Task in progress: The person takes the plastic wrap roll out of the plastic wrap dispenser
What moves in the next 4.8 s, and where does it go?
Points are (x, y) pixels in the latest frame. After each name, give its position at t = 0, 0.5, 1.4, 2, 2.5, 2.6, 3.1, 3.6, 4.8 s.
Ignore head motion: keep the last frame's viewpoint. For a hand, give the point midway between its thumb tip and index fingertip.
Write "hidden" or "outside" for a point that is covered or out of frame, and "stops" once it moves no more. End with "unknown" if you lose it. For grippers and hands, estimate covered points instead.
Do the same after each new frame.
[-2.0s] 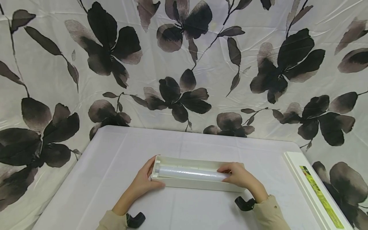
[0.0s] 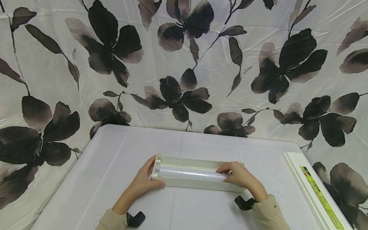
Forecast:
clear plastic wrap roll: (199, 174) (199, 173) (199, 172) (200, 170) (200, 167) (200, 167) (202, 163) (209, 156) (241, 147)
right hand: (214, 176) (215, 175) (216, 173) (216, 171) (218, 170) (218, 170) (220, 167) (226, 164) (251, 160)

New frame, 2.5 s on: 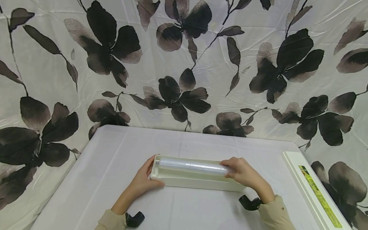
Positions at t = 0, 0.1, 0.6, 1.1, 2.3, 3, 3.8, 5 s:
clear plastic wrap roll: (199, 167) (199, 166) (201, 163) (208, 156) (239, 147) (259, 152) (274, 163) (280, 179)
right hand: (217, 169) (217, 169) (219, 167) (225, 163) (250, 159) (268, 168) (284, 185) (286, 203)

